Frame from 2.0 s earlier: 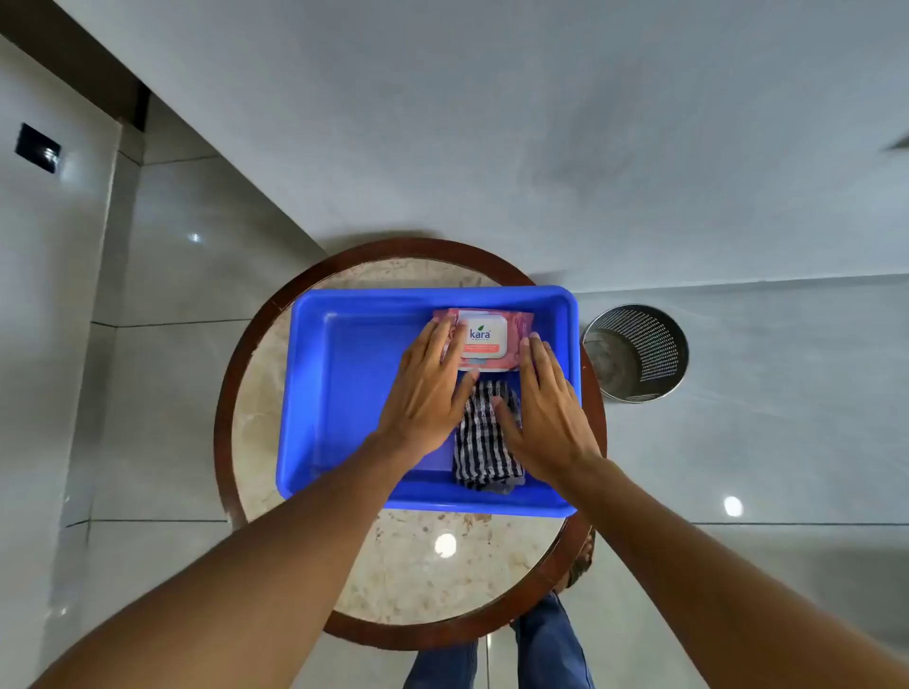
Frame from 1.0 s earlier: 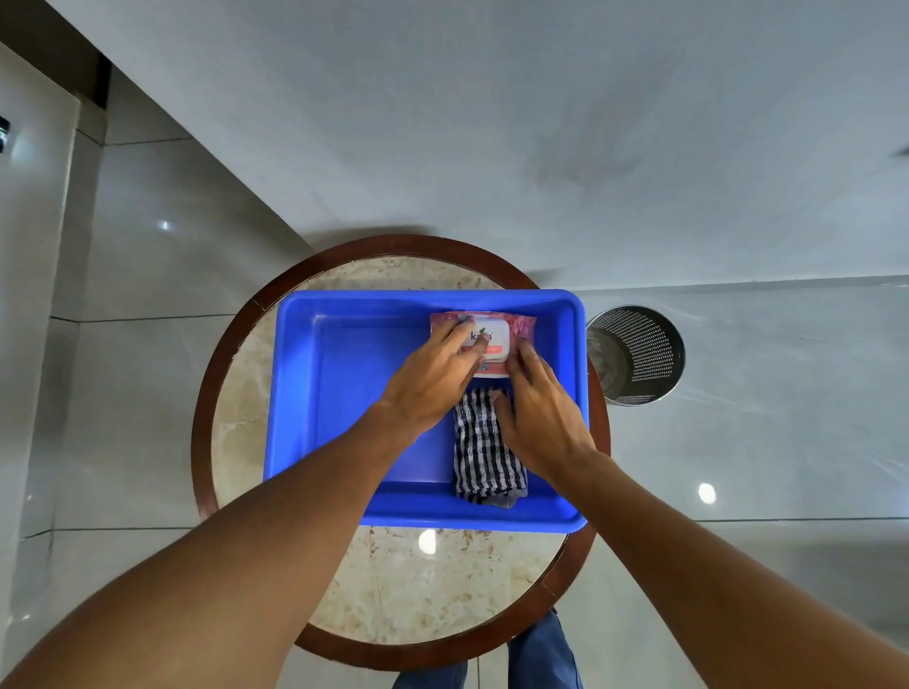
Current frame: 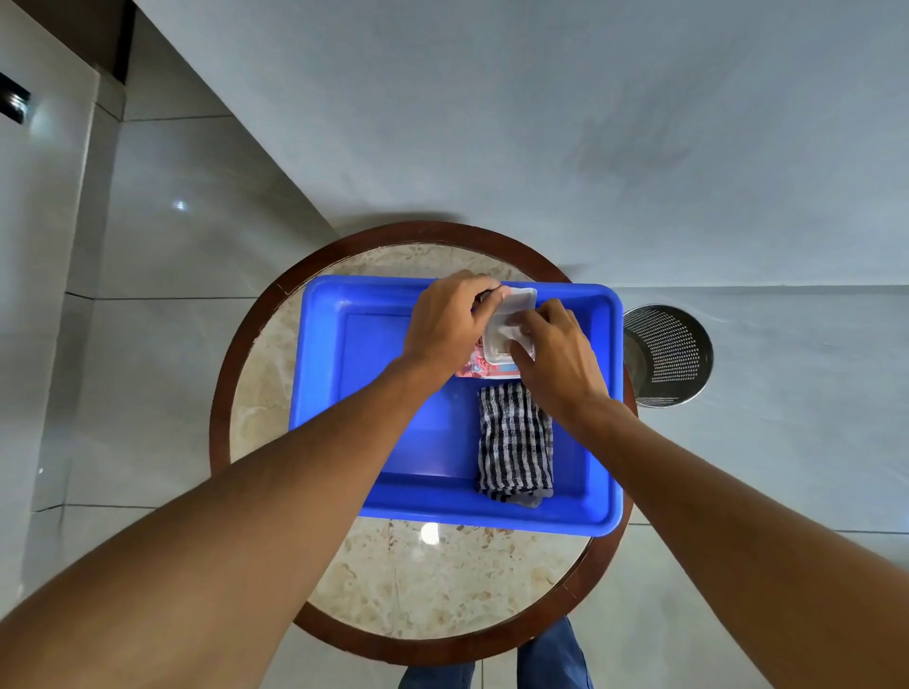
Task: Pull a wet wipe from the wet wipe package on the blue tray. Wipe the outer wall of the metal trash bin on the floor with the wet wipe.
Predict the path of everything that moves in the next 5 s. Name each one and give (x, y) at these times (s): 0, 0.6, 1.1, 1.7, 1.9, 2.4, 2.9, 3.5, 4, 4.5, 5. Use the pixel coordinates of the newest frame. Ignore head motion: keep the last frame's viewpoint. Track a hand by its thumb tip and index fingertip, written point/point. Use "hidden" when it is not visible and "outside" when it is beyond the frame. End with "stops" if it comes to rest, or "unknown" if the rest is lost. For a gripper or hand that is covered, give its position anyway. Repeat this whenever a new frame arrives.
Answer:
pink wet wipe package: (501, 345) (501, 348) (521, 343) (511, 338) (503, 340) stops
white wet wipe: (511, 337) (511, 341) (603, 354) (576, 358) (599, 349) (618, 359) (611, 363) (574, 351) (615, 340) (804, 366) (831, 465)
left hand: (501, 284)/(496, 286) (502, 289)/(495, 292) (513, 346)/(522, 331) (521, 351)/(525, 341) (587, 343)/(581, 338) (601, 351)/(602, 350) (607, 349)/(600, 334) (550, 327)/(552, 327) (605, 333)/(600, 326) (774, 359)/(752, 350) (713, 381)/(703, 382)
right hand: (516, 343)/(521, 327) (527, 337)/(532, 332) (619, 357)/(626, 329) (589, 361)/(592, 337) (602, 351)/(608, 331) (630, 361)/(628, 341) (638, 365)/(623, 349) (591, 353)/(595, 353) (625, 338)/(621, 337) (819, 370)/(788, 358) (843, 468)/(827, 457)

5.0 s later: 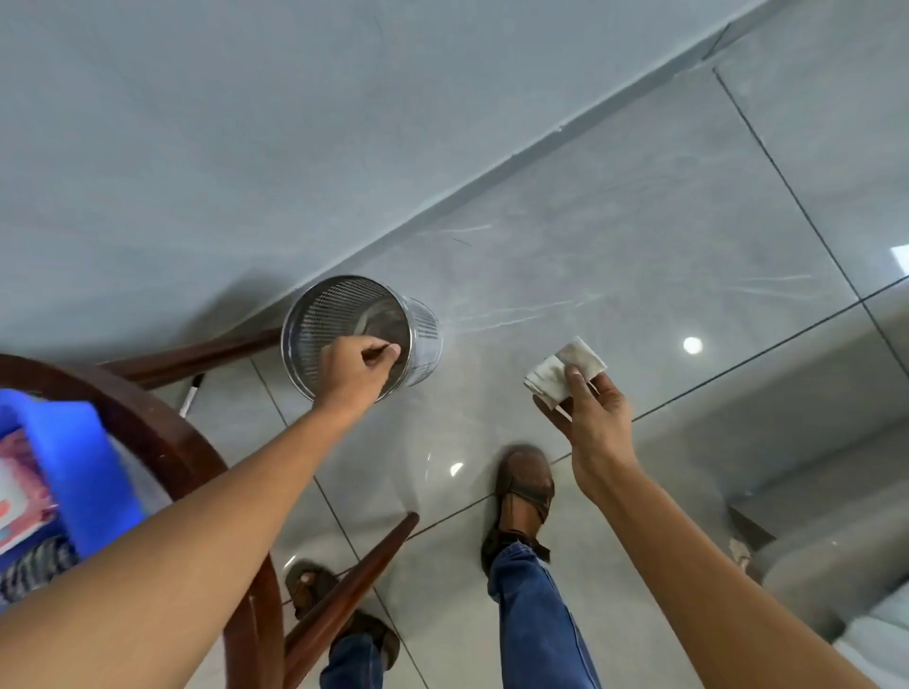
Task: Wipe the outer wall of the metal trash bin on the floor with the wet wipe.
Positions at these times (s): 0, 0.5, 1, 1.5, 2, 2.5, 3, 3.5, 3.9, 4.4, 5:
white wet wipe: (564, 374) (530, 366) (385, 335) (473, 337) (474, 324) (369, 310) (491, 337) (398, 300) (449, 297) (442, 305) (381, 322)
perforated metal trash bin: (359, 338) (359, 337) (395, 343) (415, 356) (398, 339) (398, 338) (390, 335) (383, 325) (369, 325) (363, 336) (373, 372)
left hand: (396, 347)/(393, 351) (404, 347)/(401, 351) (369, 349)/(378, 349) (380, 346)/(388, 337) (385, 359)/(390, 350) (377, 376)/(378, 364) (390, 373)/(392, 367) (376, 377)/(379, 361) (364, 402)/(371, 388) (376, 400)/(394, 379) (386, 373)/(382, 380)
right hand: (571, 374)/(562, 363) (540, 368)/(531, 355) (384, 361)/(398, 324) (468, 355)/(492, 328) (470, 333)/(492, 314) (384, 332)/(386, 285) (491, 340)/(501, 335) (393, 323)/(409, 282) (455, 294)/(445, 293) (441, 308)/(424, 303) (393, 330)/(384, 307)

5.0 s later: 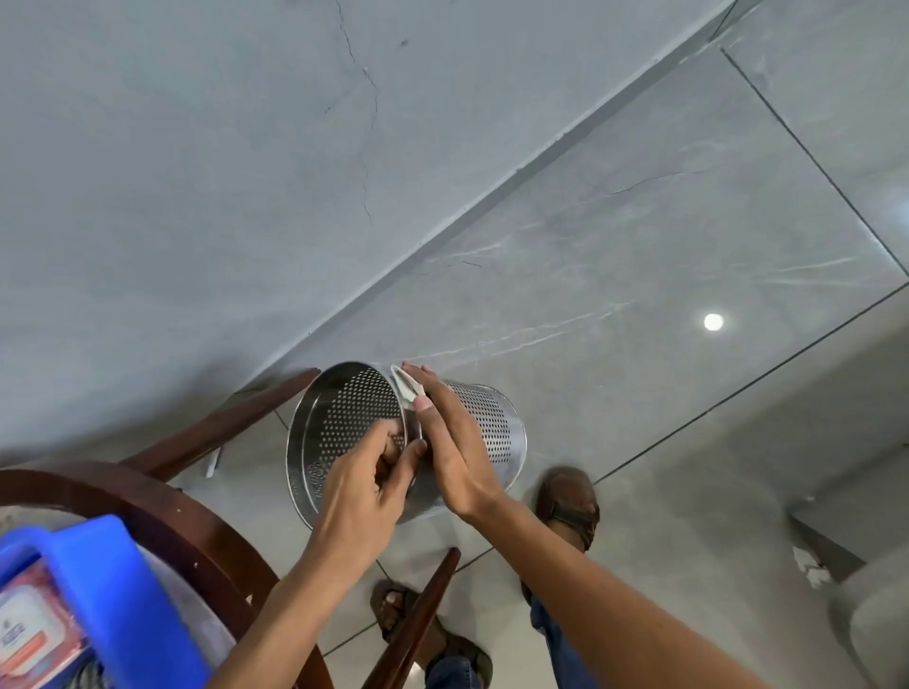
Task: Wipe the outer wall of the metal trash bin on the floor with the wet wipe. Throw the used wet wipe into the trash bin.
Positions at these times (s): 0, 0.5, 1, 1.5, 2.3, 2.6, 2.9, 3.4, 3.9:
white wet wipe: (406, 385) (420, 352) (488, 348) (422, 356) (514, 379) (496, 362) (436, 378) (394, 428) (373, 417)
perforated metal trash bin: (405, 442) (409, 397) (400, 408) (380, 383) (390, 366) (391, 376) (382, 383) stops
left hand: (421, 449)/(416, 453) (413, 468)/(411, 467) (417, 480)/(418, 496) (402, 449)/(401, 451) (422, 426)/(422, 425) (426, 439)/(427, 421) (386, 395)/(387, 368) (384, 446)/(378, 413) (331, 442)/(330, 421)
right hand: (421, 395)/(407, 366) (431, 366)/(422, 329) (488, 345)/(484, 342) (426, 368)/(425, 336) (503, 394)/(510, 381) (490, 373)/(495, 359) (430, 388)/(447, 365) (396, 431)/(411, 374) (377, 421)/(394, 412)

